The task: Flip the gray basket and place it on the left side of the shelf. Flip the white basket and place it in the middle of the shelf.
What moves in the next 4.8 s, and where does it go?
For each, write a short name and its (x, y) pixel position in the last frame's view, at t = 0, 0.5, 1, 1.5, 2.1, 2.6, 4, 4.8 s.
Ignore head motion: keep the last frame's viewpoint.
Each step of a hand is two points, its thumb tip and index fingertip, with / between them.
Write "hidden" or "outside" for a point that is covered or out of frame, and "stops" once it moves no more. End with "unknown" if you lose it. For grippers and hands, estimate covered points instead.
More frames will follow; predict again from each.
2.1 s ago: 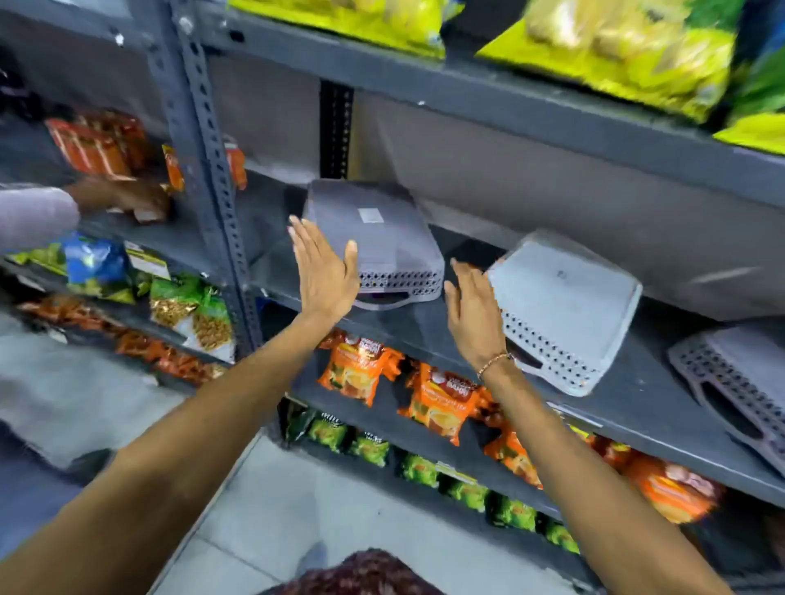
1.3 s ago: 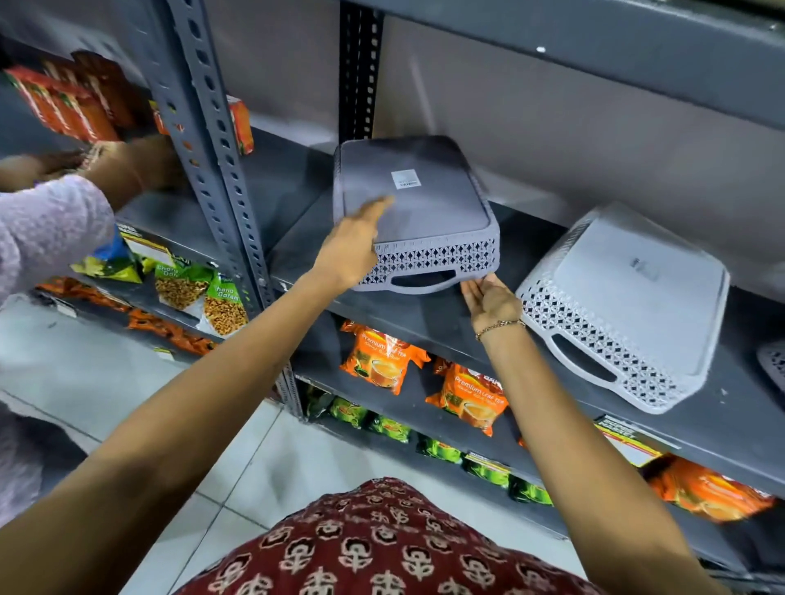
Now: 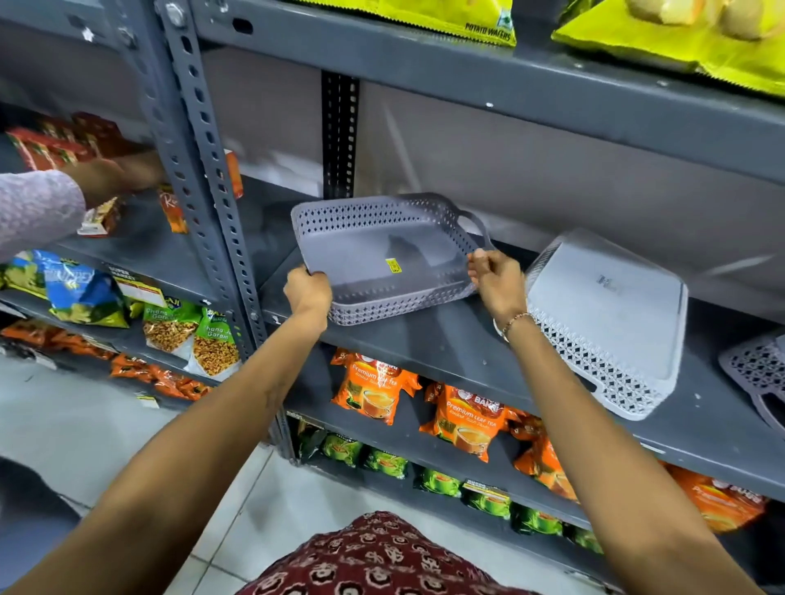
gray plastic basket: (388, 256) (396, 254) (404, 256) (401, 257) (359, 249) stops
white plastic basket: (604, 321) (604, 321) (604, 321) (604, 321) (604, 321) (603, 316) (609, 305) (603, 308)
left hand: (313, 280)/(318, 279) (384, 309)/(377, 298) (336, 287)/(341, 290) (377, 297)/(385, 269) (588, 362)/(594, 302) (591, 407)/(595, 318) (613, 303)/(575, 282) (554, 347)/(559, 344)
right hand: (471, 255)/(462, 266) (458, 293)/(453, 288) (424, 312)/(421, 306) (418, 297)/(421, 286) (743, 376)/(752, 377) (699, 407)/(664, 393) (689, 358)/(680, 341) (639, 376)/(637, 370)

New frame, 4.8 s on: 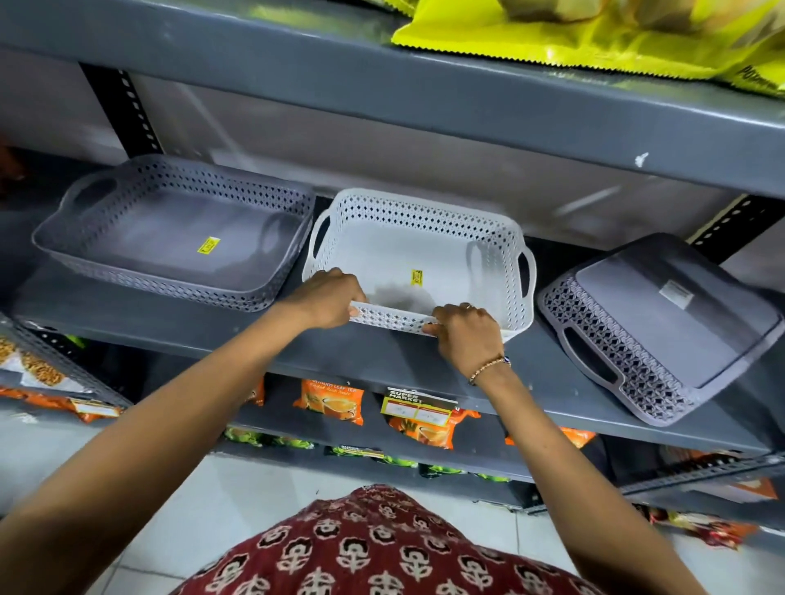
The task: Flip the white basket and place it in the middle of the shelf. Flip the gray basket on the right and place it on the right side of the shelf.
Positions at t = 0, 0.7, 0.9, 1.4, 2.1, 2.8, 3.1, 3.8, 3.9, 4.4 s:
gray plastic basket: (660, 326) (660, 326) (660, 326) (661, 326) (717, 296) (620, 296) (622, 301) (627, 313) stops
left hand: (353, 313)/(365, 308) (366, 323)/(366, 311) (429, 302)/(424, 290) (610, 378)/(625, 315) (663, 368)/(650, 285) (597, 297)/(577, 305) (631, 317)/(595, 290) (592, 368)/(587, 372) (593, 371)/(590, 375) (497, 359)/(487, 312)
right hand: (435, 331)/(438, 325) (414, 325)/(427, 321) (431, 306)/(439, 311) (782, 371)/(769, 360) outside (766, 361)/(745, 329) (699, 363)/(674, 350) (640, 385)/(645, 372) (640, 386)/(646, 373) (617, 390)/(608, 357)

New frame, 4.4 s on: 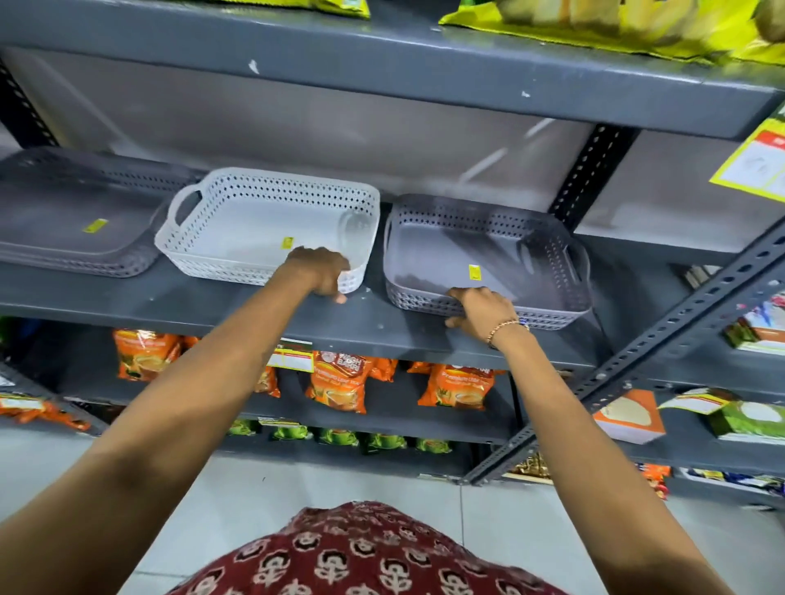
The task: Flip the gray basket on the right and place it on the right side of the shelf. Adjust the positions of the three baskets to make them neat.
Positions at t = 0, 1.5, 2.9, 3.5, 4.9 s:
gray plastic basket: (83, 212) (83, 212) (83, 212) (118, 214) (166, 226)
white plastic basket: (272, 229) (277, 246) (274, 248) (259, 245) (256, 240)
gray plastic basket: (486, 261) (492, 272) (500, 273) stops
left hand: (342, 300)/(340, 263) (337, 304)/(350, 284) (327, 254)/(332, 249) (112, 258)/(94, 268) (97, 269)/(106, 276)
right hand: (452, 320)/(449, 294) (462, 322)/(456, 303) (385, 270)/(391, 268) (172, 289)/(197, 274) (207, 285)/(215, 269)

